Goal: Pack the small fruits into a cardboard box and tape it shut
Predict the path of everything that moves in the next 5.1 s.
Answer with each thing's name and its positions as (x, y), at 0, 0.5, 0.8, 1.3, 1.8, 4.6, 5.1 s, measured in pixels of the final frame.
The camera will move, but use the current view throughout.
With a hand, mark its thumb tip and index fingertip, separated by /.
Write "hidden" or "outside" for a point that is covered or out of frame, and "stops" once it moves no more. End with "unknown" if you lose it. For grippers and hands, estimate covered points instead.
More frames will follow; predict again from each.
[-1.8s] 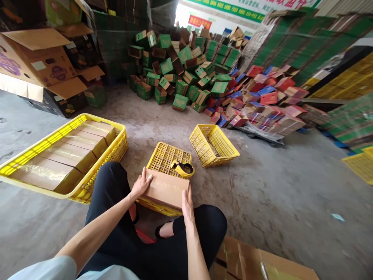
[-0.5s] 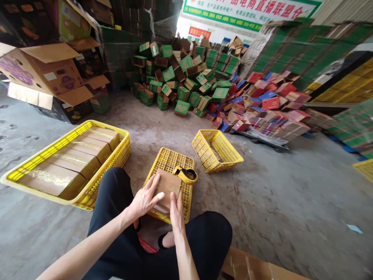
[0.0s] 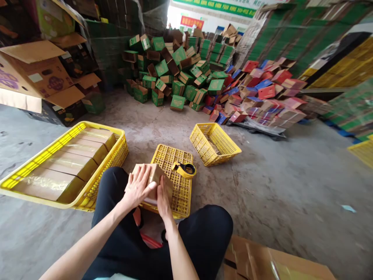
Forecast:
taped brown cardboard box: (153, 185) (156, 188) (167, 192) (166, 189) (169, 190) (69, 155) (80, 164)
left hand: (153, 182)/(151, 167) (138, 178)/(137, 166) (155, 179)/(150, 170) (167, 195)/(169, 183) (156, 191)/(153, 176) (27, 168)/(38, 165) (63, 176)/(67, 178)

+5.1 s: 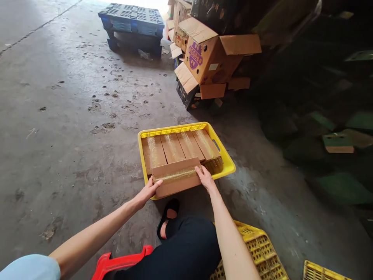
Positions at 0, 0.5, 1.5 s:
taped brown cardboard box: (177, 177) (173, 154) (158, 150)
left hand: (162, 180)/(160, 174) (157, 152)/(156, 146) (158, 142)/(152, 131)

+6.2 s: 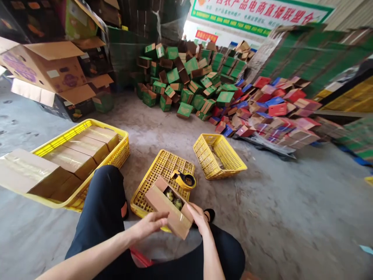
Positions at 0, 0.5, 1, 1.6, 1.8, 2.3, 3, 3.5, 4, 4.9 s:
left hand: (168, 219)/(170, 213) (158, 196)/(151, 187) (148, 188)/(147, 193) (151, 201)/(144, 210) (153, 215)/(155, 212) (162, 227)/(166, 207) (150, 202)/(150, 187) (151, 218)/(154, 189) (151, 219)/(152, 193) (154, 211)/(149, 201)

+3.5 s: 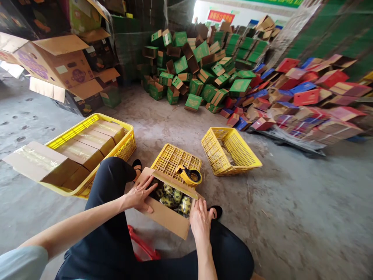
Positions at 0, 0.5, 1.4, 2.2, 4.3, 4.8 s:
brown cardboard box of small fruits: (168, 202) (172, 200) (168, 196) (170, 190) (164, 189) (164, 189)
left hand: (152, 212)/(156, 183) (153, 213)/(155, 187) (156, 205)/(152, 194) (162, 192)/(166, 185) (167, 184)/(169, 184) (168, 187)/(172, 181)
right hand: (198, 211)/(194, 200) (185, 196)/(189, 184) (187, 183)/(188, 184) (179, 185)/(179, 180) (180, 186)/(180, 182) (172, 186)/(174, 180)

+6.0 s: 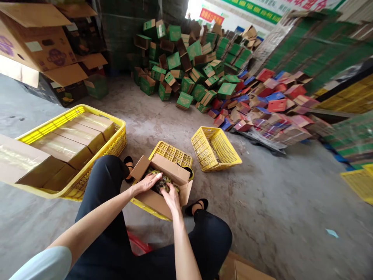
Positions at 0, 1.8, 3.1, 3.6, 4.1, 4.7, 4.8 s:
left hand: (159, 177)/(164, 175) (161, 170)/(162, 172) (169, 176)/(170, 178) (163, 172)/(167, 174) unknown
right hand: (162, 189)/(164, 183) (178, 178)/(173, 180) (173, 178)/(172, 180) (170, 182)/(169, 181) (170, 192)/(170, 192) (164, 190)/(160, 184) (157, 190)/(153, 185)

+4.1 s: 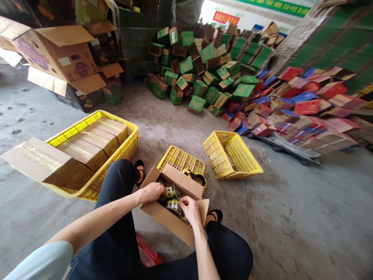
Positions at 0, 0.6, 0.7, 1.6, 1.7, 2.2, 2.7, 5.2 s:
small yellow-green fruit in black netting: hidden (167, 188) (167, 185) (165, 193) (172, 196) (173, 192) hidden hidden
right hand: (180, 202)/(180, 202) (174, 199)/(169, 192) (166, 199)/(162, 193) (184, 193)/(182, 192) (188, 199)/(187, 195) (183, 192)/(181, 188) (182, 206)/(178, 199) (173, 189)/(173, 189)

